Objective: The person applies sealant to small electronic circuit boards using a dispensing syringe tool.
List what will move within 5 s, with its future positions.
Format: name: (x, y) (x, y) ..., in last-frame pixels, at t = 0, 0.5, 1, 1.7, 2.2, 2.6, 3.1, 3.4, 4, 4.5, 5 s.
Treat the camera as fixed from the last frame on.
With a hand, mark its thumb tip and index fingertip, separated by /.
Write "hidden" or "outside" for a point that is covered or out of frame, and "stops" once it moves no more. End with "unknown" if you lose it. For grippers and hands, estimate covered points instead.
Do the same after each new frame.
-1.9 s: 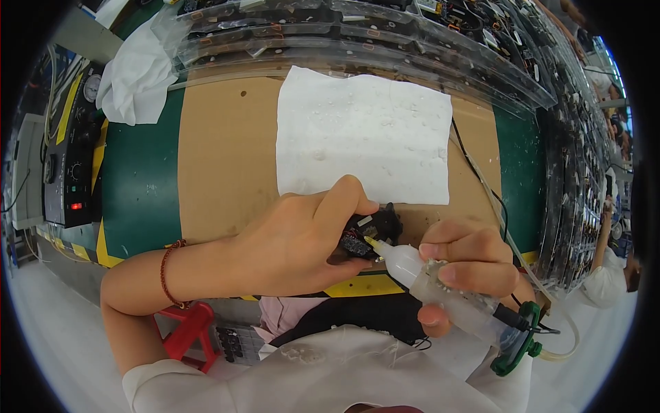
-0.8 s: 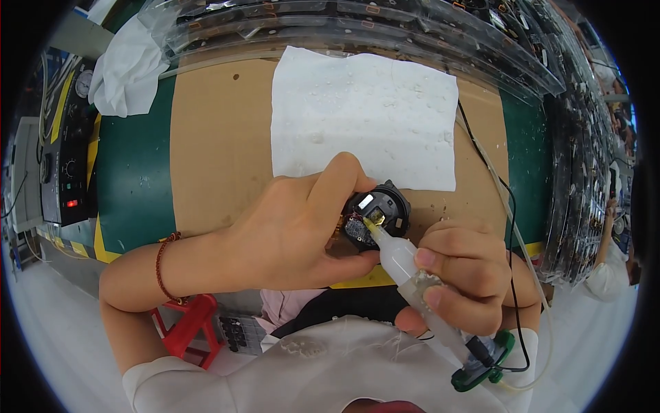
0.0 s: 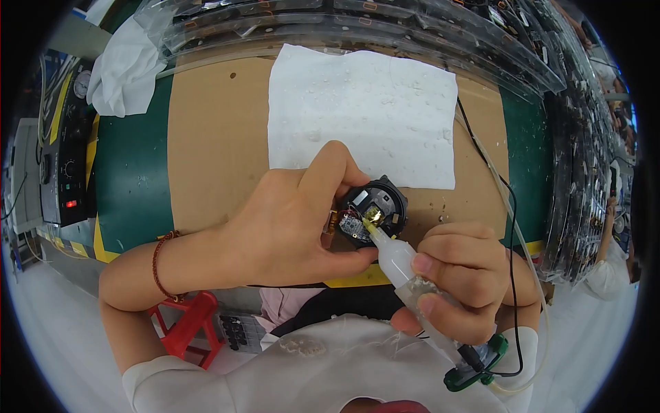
round black watch casing with electronics: (372, 213) (372, 213) (373, 218) (366, 227) stops
sealant dispensing syringe with yellow tip: (425, 303) (437, 302) (466, 290) (489, 262) (497, 256) (497, 255) (495, 256) (490, 264) (484, 256) (485, 244) (480, 245)
left hand: (356, 248)/(354, 182) (355, 249)/(355, 184) (362, 256)/(361, 182) (352, 261)/(361, 189) (352, 258)/(364, 194) (347, 259)/(365, 189) (342, 258)/(364, 194) (344, 257)/(367, 195) (340, 248)/(365, 193) stops
right hand: (391, 303)/(426, 304) (399, 309)/(437, 299) (416, 310)/(460, 269) (445, 295)/(492, 231) (451, 281)/(496, 220) (449, 284)/(496, 220) (450, 286)/(498, 222) (443, 289)/(495, 231) (451, 288)/(495, 226) (468, 293)/(500, 202) (460, 302)/(499, 204)

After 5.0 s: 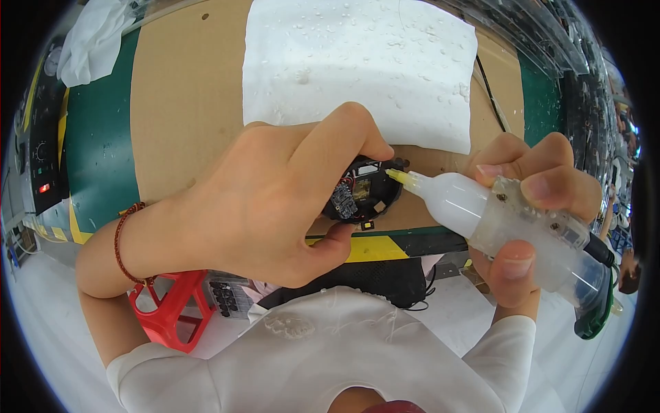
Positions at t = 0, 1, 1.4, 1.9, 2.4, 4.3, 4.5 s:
round black watch casing with electronics: (363, 190) (363, 190) (361, 189) (355, 165) (346, 152) stops
sealant dispensing syringe with yellow tip: (515, 232) (508, 234) (512, 233) (539, 224) (511, 251) (511, 242) (512, 244)
left hand: (329, 218)/(366, 151) (329, 216)/(368, 150) (331, 217)/(369, 150) (340, 183)/(341, 126) (341, 163)/(328, 113) stops
right hand: (485, 303)/(537, 182) (467, 292)/(534, 187) (470, 303)/(535, 189) (558, 257)/(562, 164) (456, 288)/(517, 207) (457, 284)/(510, 198) (457, 288)/(513, 199)

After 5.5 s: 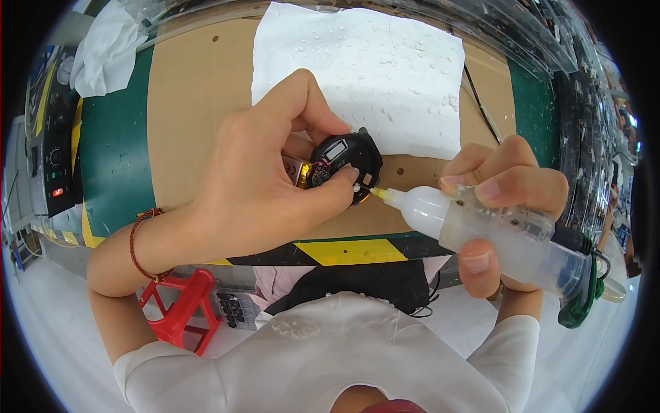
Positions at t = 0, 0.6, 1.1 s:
sealant dispensing syringe with yellow tip: (494, 237) (498, 240) (513, 227)
right hand: (441, 281)/(493, 199) (450, 280)/(498, 205) (516, 291)/(539, 191)

